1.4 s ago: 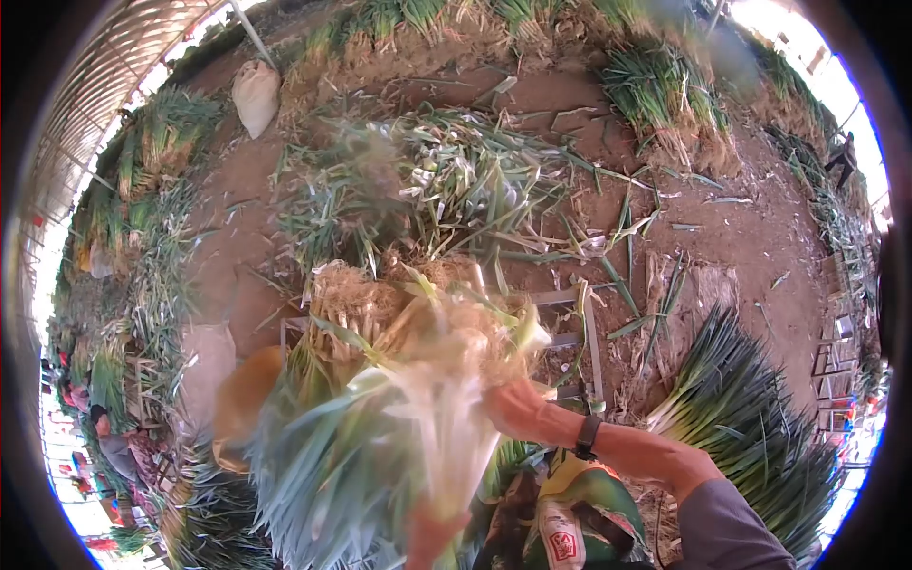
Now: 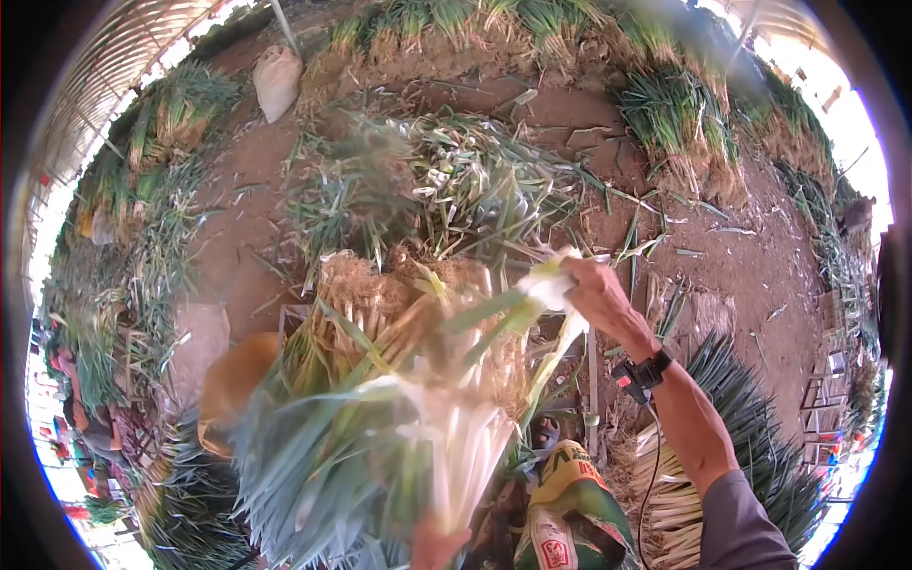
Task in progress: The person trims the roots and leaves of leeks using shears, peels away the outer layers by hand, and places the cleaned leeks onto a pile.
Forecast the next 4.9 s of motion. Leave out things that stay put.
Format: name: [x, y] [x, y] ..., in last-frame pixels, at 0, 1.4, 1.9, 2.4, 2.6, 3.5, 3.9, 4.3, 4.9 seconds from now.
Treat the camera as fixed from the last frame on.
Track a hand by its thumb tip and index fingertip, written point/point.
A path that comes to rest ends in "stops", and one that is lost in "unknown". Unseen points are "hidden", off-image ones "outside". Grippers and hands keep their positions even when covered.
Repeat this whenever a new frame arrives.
bunch of leeks: [449, 477] [458, 498] [445, 499] [452, 496] [457, 498] [456, 496] [449, 486] [454, 486] [464, 480]
handful of leek peelings: [539, 296] [524, 216] [519, 166] hidden hidden hidden hidden hidden hidden
long leek leaf: hidden hidden hidden hidden hidden [390, 346] [426, 281] hidden hidden
left hand: [466, 528]/[457, 532] [474, 544]/[459, 540] [456, 539]/[449, 547] [472, 536]/[451, 521] [477, 541]/[454, 523] [477, 542]/[457, 519] [462, 536]/[443, 518] [467, 534]/[448, 515] [474, 525]/[455, 506]
right hand: [568, 286]/[560, 280] [560, 161]/[560, 158] [540, 219]/[534, 189] [492, 330]/[487, 334] [496, 301]/[496, 282] [510, 300]/[506, 296] [491, 343]/[479, 305] [507, 321]/[506, 321] [514, 384]/[517, 386]

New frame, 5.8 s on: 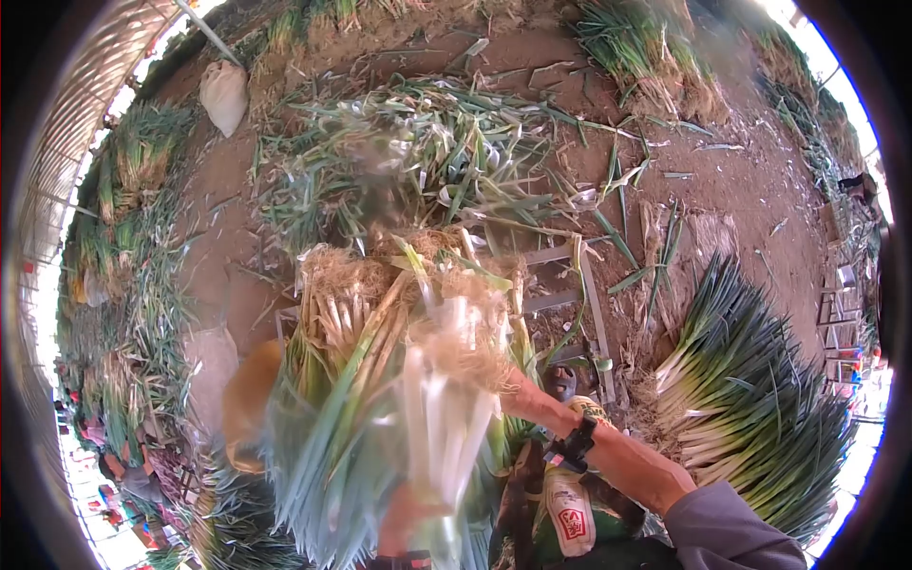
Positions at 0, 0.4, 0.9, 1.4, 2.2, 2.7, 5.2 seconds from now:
bunch of leeks: [442, 456] [444, 455] [419, 465] [435, 464] [455, 479] [546, 426] [675, 296]
left hand: [447, 513]/[442, 485] [454, 510]/[448, 484] [427, 512]/[420, 484] [432, 492]/[444, 460] [482, 509]/[482, 488] [472, 481]/[471, 473] unknown
right hand: [471, 381]/[458, 369] [491, 367]/[483, 362] [548, 293]/[526, 266] [477, 429]/[445, 420] [541, 468]/[515, 439] [608, 445]/[598, 405] unknown

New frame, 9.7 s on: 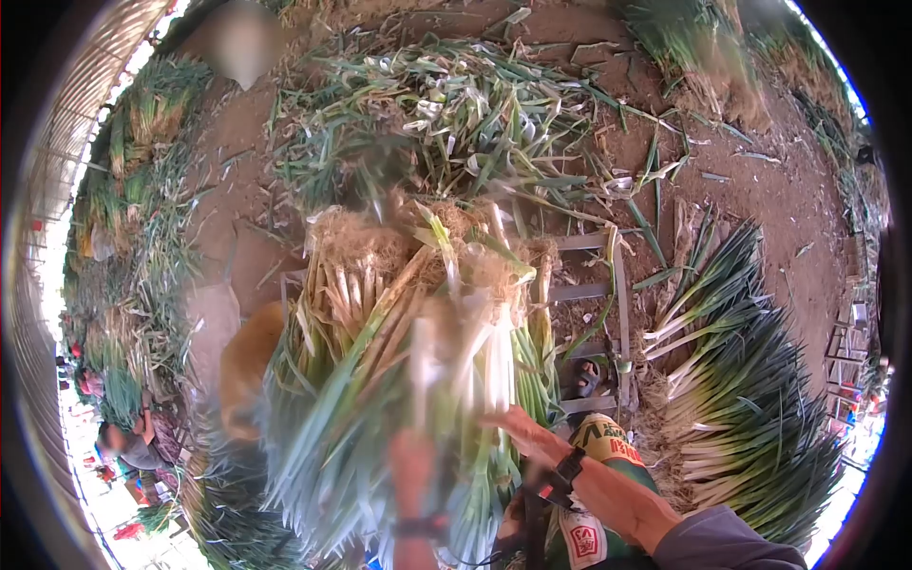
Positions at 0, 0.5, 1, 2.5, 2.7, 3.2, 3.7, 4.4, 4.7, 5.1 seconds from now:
bunch of leeks: [425, 413] [434, 407] [432, 401] [402, 431] [380, 435] [398, 432] [393, 429] [401, 434] [411, 432] [411, 442]
left hand: [424, 438]/[413, 433] [437, 423]/[424, 415] [425, 416]/[412, 411] [432, 458]/[405, 438] [418, 463]/[384, 437] [435, 458]/[398, 433] [432, 459]/[394, 431] [435, 460]/[403, 437] [444, 456]/[425, 439] [441, 467]/[415, 443]
right hand: [479, 419]/[476, 422] [474, 421]/[469, 424] [477, 418]/[470, 425] [443, 472]/[437, 453] [485, 430]/[478, 425] [475, 424]/[478, 416] [459, 436]/[468, 432] [441, 477]/[443, 463] [438, 477]/[431, 464] [459, 473]/[456, 436]

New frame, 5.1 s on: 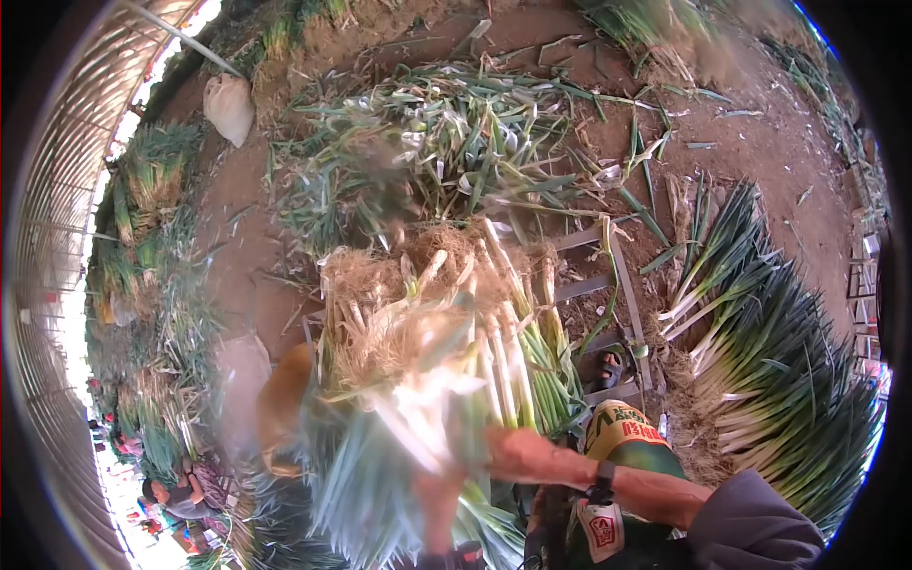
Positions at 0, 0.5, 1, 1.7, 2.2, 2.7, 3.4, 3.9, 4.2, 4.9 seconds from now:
bunch of leeks: [435, 449] [439, 447] [418, 496] [424, 503] [425, 507] [436, 513] [458, 521] [447, 510] [452, 495] [449, 488]
handful of leek peelings: hidden hidden hidden hidden [439, 328] [357, 84] hidden hidden hidden hidden
left hand: [464, 468]/[439, 450] [472, 478]/[445, 463] [458, 530]/[432, 497] [455, 531]/[433, 491] [453, 541]/[435, 499] [440, 560]/[459, 545] outside/[456, 554] [467, 528]/[458, 500] [476, 525]/[465, 499] [476, 522]/[467, 497]
right hand: [478, 469]/[472, 436] [436, 316]/[434, 310] [453, 320]/[431, 311] [447, 465]/[433, 452] [424, 368]/[420, 356] outside [444, 437]/[424, 428] [438, 192]/[422, 177] [412, 436]/[424, 411] [399, 384]/[403, 399]

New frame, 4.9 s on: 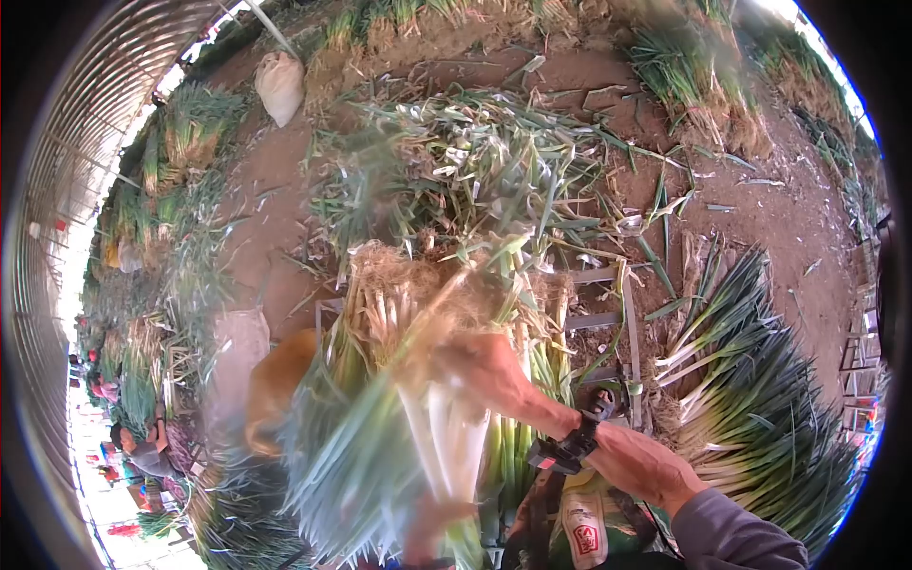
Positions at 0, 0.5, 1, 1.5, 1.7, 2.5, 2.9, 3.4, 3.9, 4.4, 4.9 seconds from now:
bunch of leeks: [446, 477] [409, 494] [433, 474] [398, 496] [369, 479] [259, 501] [190, 474] [421, 369] [509, 394] [500, 386] [499, 386]
left hand: [467, 514]/[461, 490] [447, 524]/[438, 502] [451, 502]/[445, 491] [407, 509]/[400, 488] [378, 487]/[363, 461] [192, 448]/[189, 415] [87, 334]/[80, 319] [480, 381]/[486, 357] [563, 429]/[572, 416] [477, 398]/[458, 384] [427, 331]/[426, 334]
right hand: [442, 352]/[440, 368] [530, 347]/[511, 321] [476, 379]/[474, 363] [494, 467]/[472, 428] [455, 560]/[419, 528] [426, 509]/[406, 491] [507, 520]/[503, 516] [572, 413]/[577, 355] [602, 470]/[594, 431] [595, 471]/[596, 431] [594, 476]/[597, 439]

